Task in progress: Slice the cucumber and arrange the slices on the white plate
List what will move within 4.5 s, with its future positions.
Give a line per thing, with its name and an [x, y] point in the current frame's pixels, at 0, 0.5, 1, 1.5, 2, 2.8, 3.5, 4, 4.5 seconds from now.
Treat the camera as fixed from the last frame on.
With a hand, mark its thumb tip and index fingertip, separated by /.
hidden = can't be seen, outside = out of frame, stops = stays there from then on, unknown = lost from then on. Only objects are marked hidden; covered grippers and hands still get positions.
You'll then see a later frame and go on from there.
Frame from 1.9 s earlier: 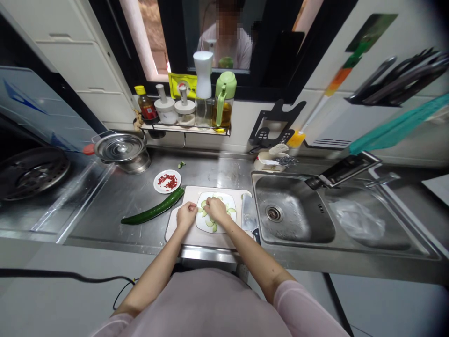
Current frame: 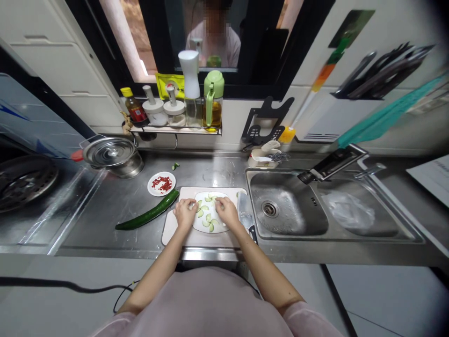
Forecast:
left hand: [196, 204]/[195, 203] [189, 210]/[187, 209] [183, 211]/[183, 209] [158, 193]/[157, 191] [158, 184]/[160, 183] [165, 181]/[163, 183] [198, 199]/[196, 199] [203, 203]/[202, 201] [170, 181]/[171, 178]
right hand: [218, 203]/[215, 200] [245, 215]/[241, 212] [241, 215]/[239, 213] [242, 216]/[241, 213] [240, 215]/[239, 213] [234, 208]/[233, 206] [200, 198]/[198, 200] [212, 205]/[210, 207] [222, 201]/[220, 203]

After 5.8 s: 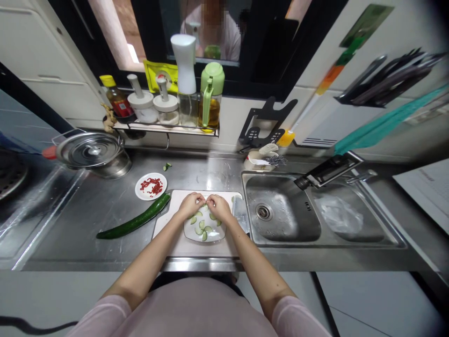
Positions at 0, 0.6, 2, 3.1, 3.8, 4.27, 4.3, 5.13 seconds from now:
left hand: [204, 201]/[204, 202] [204, 201]/[204, 202] [205, 202]/[204, 202] [203, 206]/[204, 206] [150, 187]/[151, 186] [147, 192]/[150, 190] [147, 192]/[150, 190] unknown
right hand: [209, 201]/[207, 203] [208, 202]/[208, 203] [208, 202]/[208, 202] [219, 207]/[216, 207] [233, 221]/[233, 219] [232, 223]/[232, 221] [232, 223]/[231, 221] [229, 227]/[228, 226]

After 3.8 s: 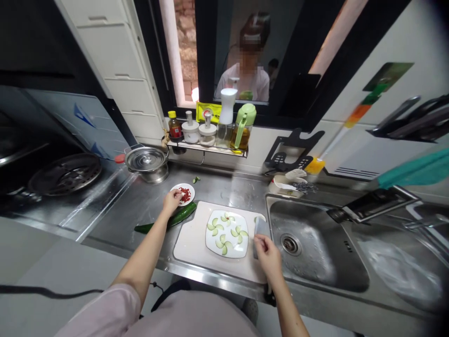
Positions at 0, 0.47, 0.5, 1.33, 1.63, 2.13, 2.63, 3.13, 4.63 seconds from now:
small red chili piece: hidden hidden hidden hidden [197, 194] [231, 214] [235, 220] [243, 226] [239, 232]
right hand: [255, 239]/[254, 239] [254, 240]/[253, 241] [254, 241]/[252, 241] [250, 244]/[248, 245] [246, 239]/[243, 240] [234, 218]/[232, 218] [237, 221]/[236, 223] [246, 227]/[243, 228] [240, 234]/[239, 234]

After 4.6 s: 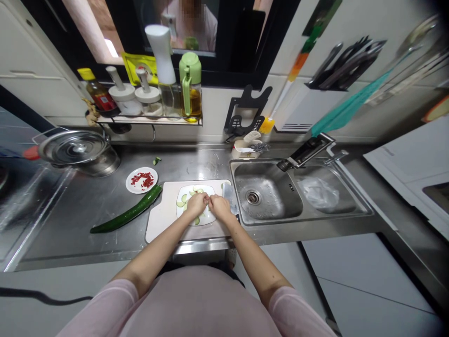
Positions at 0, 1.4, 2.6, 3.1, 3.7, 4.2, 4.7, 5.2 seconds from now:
small red chili piece: hidden hidden hidden hidden [146, 177] [195, 207] [195, 210] [195, 211]
left hand: [205, 201]/[208, 201] [194, 194]/[194, 192] [138, 181]/[141, 179] [145, 180]/[144, 180] [147, 175]/[146, 176] [196, 208]/[194, 207] [197, 211]/[194, 209] [186, 212]/[187, 208]
right hand: [210, 201]/[210, 201] [223, 200]/[221, 202] [222, 202]/[224, 203] [226, 205]/[228, 206] [218, 201]/[219, 202] [198, 209]/[197, 210] [198, 211]/[197, 213] [200, 214]/[199, 215]

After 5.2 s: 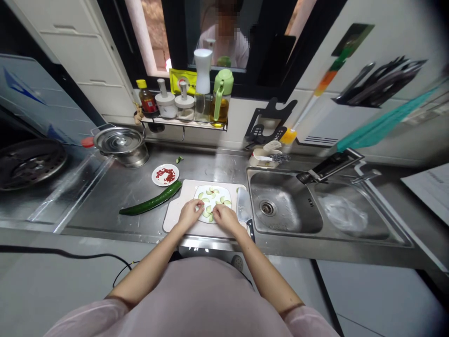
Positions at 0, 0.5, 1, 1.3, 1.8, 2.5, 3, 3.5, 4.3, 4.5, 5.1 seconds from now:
small red chili piece: hidden hidden hidden hidden hidden hidden hidden hidden [171, 170] [183, 170] [206, 179]
left hand: [203, 208]/[204, 205] [207, 210]/[208, 209] [209, 211]/[209, 211] [209, 211]/[209, 211] [208, 211]/[209, 211] [193, 196]/[194, 195] [165, 179]/[165, 179] [162, 177]/[165, 175] [172, 168]/[171, 170] [183, 169]/[182, 170] [204, 181]/[202, 182]
right hand: [215, 212]/[214, 213] [213, 211]/[212, 213] [213, 212]/[212, 213] [214, 212]/[213, 212] [214, 211]/[213, 212] [238, 200]/[236, 200] [239, 200]/[237, 200] [238, 200]/[237, 201] [232, 195]/[231, 197] [225, 189]/[224, 190] [208, 181]/[206, 183]

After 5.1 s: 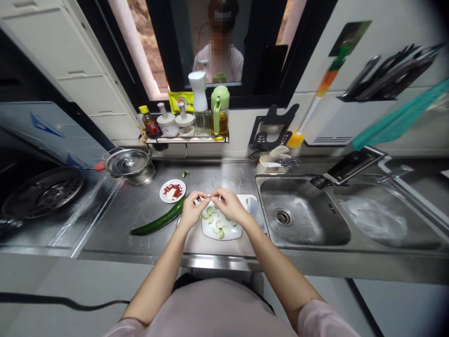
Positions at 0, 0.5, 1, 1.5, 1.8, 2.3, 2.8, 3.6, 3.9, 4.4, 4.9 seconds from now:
white square plate with cucumber slices: [222, 220] [222, 220] [222, 220] [222, 220] [222, 220] [222, 220] [222, 220] [222, 220] [221, 220] [222, 219] [222, 232]
small red chili piece: [233, 217] [233, 217] [233, 217] [233, 217] [233, 217] [233, 217] [233, 217] [233, 217] [233, 218] [233, 216] [239, 227]
small red chili piece: [220, 228] [220, 228] [220, 228] [220, 228] [220, 228] [220, 228] [220, 228] [220, 228] [219, 230] [220, 229] [222, 248]
small red chili piece: [210, 196] [209, 206] [209, 213] [209, 213] [209, 214] [209, 214] [209, 214] [210, 215] [210, 216] [209, 214] [206, 226]
left hand: [209, 198]/[207, 199] [202, 207]/[202, 206] [204, 213]/[206, 212] stops
right hand: [213, 198]/[211, 199] [214, 209]/[213, 211] [213, 214]/[212, 216] [212, 214]/[211, 215] [212, 214]/[211, 215] [213, 213]/[212, 214] [213, 212]/[212, 213] [246, 235]/[246, 229] [240, 234]/[241, 227] [242, 231]/[242, 225] [249, 247]/[252, 241]

